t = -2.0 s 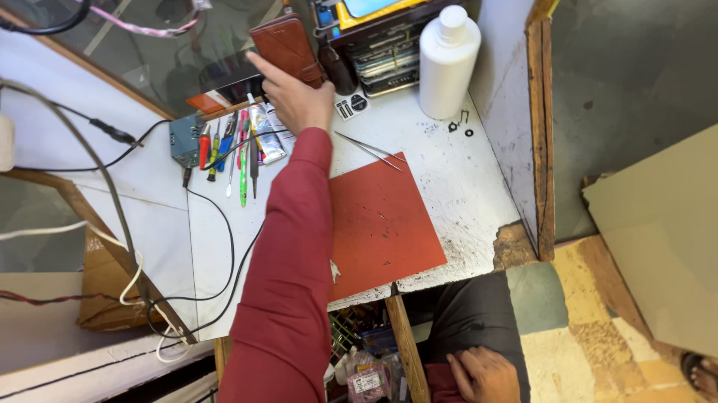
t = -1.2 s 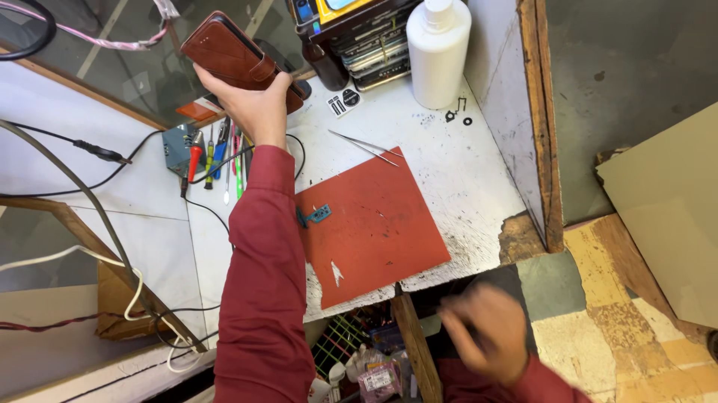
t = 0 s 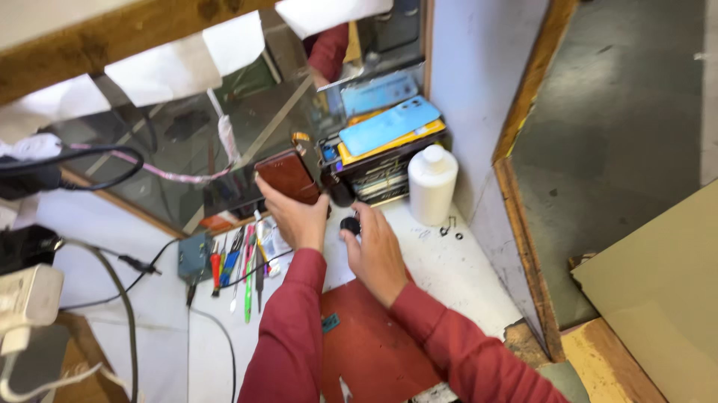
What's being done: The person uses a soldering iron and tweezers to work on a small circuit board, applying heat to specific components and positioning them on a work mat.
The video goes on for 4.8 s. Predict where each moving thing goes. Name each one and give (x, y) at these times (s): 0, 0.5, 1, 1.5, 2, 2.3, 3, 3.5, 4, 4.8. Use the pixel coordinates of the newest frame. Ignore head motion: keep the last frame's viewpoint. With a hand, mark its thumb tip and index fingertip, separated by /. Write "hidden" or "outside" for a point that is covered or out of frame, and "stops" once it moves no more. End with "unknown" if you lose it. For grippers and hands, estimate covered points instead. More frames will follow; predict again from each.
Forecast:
brown leather phone case: (288, 181) (309, 254) stops
small round black paste tin: (350, 227) (343, 280) (332, 341) (331, 346) (333, 321) (334, 336) (335, 341) (337, 344) (356, 317) (359, 319)
round black tin lid: (349, 224) (339, 279) (326, 341) (324, 345) (326, 316) (326, 330) (326, 337) (326, 342) (343, 318) (329, 325)
left hand: (326, 197)/(255, 180) (319, 294)/(309, 285) (298, 327)/(323, 331) (302, 322)/(326, 337) (297, 319)/(324, 321) (301, 322)/(326, 333) (310, 327)/(330, 335) (307, 324)/(332, 339) (290, 309)/(317, 313) (355, 327)/(340, 308)
right hand: (345, 232)/(353, 206) (347, 283)/(339, 266) (346, 359)/(336, 331) (344, 362)/(333, 336) (349, 323)/(343, 314) (346, 335)/(340, 324) (349, 354)/(335, 331) (351, 363)/(339, 337) (359, 335)/(353, 311) (386, 293)/(387, 277)

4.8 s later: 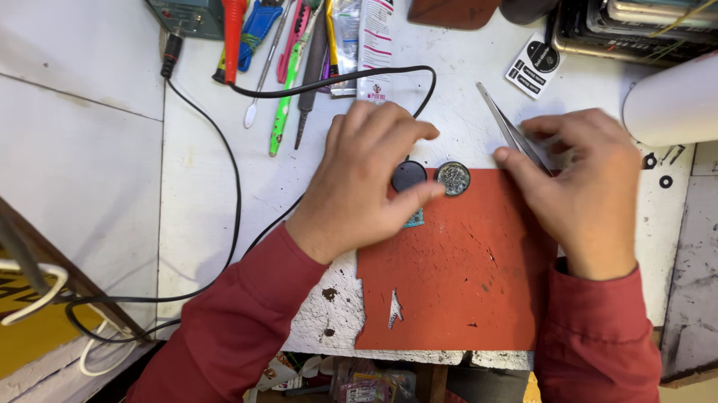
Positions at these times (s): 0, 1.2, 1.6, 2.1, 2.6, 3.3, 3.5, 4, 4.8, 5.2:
small round black paste tin: (452, 178) (438, 144) (440, 150) (440, 159) (439, 160) (437, 161) (437, 159) (432, 149) (425, 146) (430, 141)
metal tweezers: (516, 134) (592, 192) (584, 193) (584, 193) (579, 192) (578, 189) (581, 189) (624, 171) (604, 156) (586, 153)
left hand: (436, 186)/(426, 138) (440, 165)/(435, 115) (438, 169)/(442, 123) (443, 176)/(444, 136) (444, 176)/(445, 136) (441, 173)/(441, 136) (442, 174)/(441, 134) (452, 173)/(436, 125) (415, 193)/(414, 142) (415, 192)/(414, 143)
right hand: (505, 151)/(529, 127) (510, 175)/(539, 178) (498, 175)/(525, 178) (496, 178)/(526, 181) (496, 178)/(522, 181) (493, 178)/(522, 179) (496, 177)/(525, 179) (541, 152)/(577, 156) (552, 145)/(573, 151) (541, 141)/(564, 150)

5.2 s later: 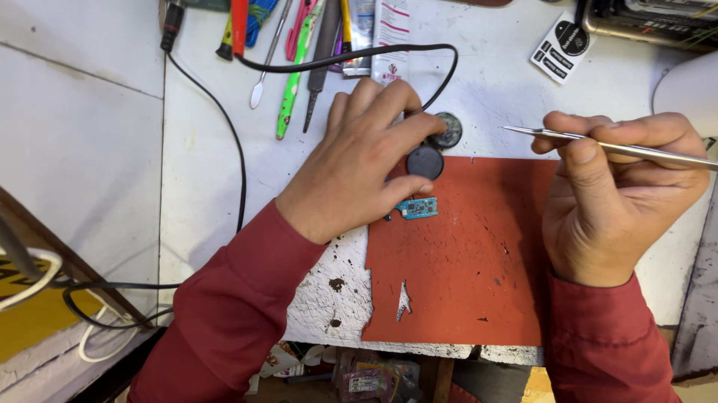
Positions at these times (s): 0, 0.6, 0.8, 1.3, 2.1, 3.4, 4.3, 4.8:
small round black paste tin: (445, 130) (444, 108) stops
metal tweezers: (623, 149) (664, 280) (508, 247) (428, 165) (394, 175) (394, 183) (392, 184) (398, 187)
small blue circuit board: (414, 208) (414, 208) (414, 208) (400, 202) (395, 210) (391, 208) stops
left hand: (432, 183)/(436, 131) (407, 178)/(386, 161) (394, 230)/(372, 189) (371, 228)/(369, 183) (367, 219)/(385, 180) (362, 214)/(376, 193) stops
right hand: (575, 134)/(599, 145) (604, 181)/(618, 177) (524, 206)/(527, 195) (484, 201)/(485, 186) (459, 205)/(469, 195) (455, 212)/(457, 200) (457, 216)/(458, 202) (461, 218)/(455, 204)

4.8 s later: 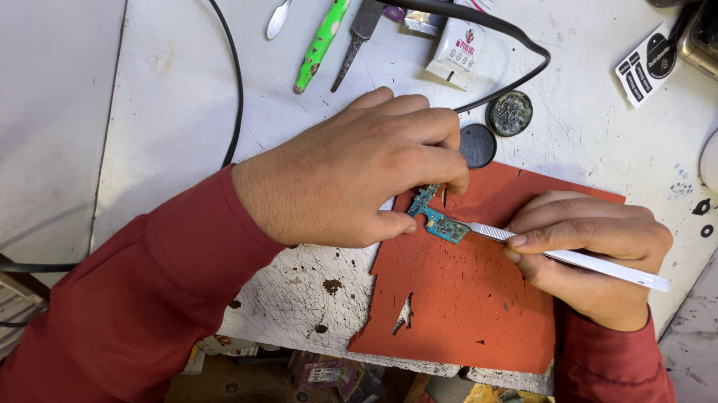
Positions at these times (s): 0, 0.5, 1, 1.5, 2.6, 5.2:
metal tweezers: (561, 254) (562, 254) (656, 225) (554, 160) stops
small blue circuit board: (438, 221) (438, 219) (444, 226) (492, 244) (492, 244) hidden
red soldering iron: hidden hidden hidden outside (562, 24) (651, 189)
left hand: (406, 214)/(438, 203) (407, 215)/(438, 202) (423, 243)/(451, 203) outside (593, 305)/(624, 275) (429, 219)/(478, 176)
right hand: (515, 248)/(517, 233) (518, 246)/(519, 233) (594, 202)/(609, 197) (547, 198)/(674, 106) (490, 118)/(527, 94) outside

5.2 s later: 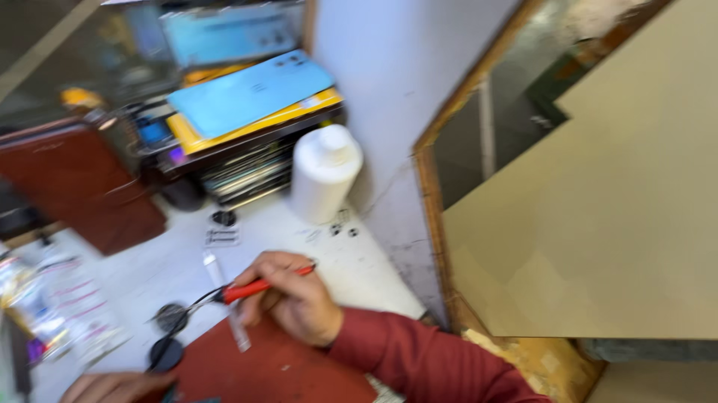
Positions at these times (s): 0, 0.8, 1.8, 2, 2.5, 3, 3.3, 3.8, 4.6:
red soldering iron: (249, 289) (264, 327) (240, 354) stops
left hand: outside/(157, 377) outside/(167, 398) outside/(164, 391) outside/(163, 394) outside/(156, 395) stops
right hand: (268, 264)/(248, 293) (276, 317)/(266, 325) (237, 361)/(237, 354) (236, 363)/(236, 356) stops

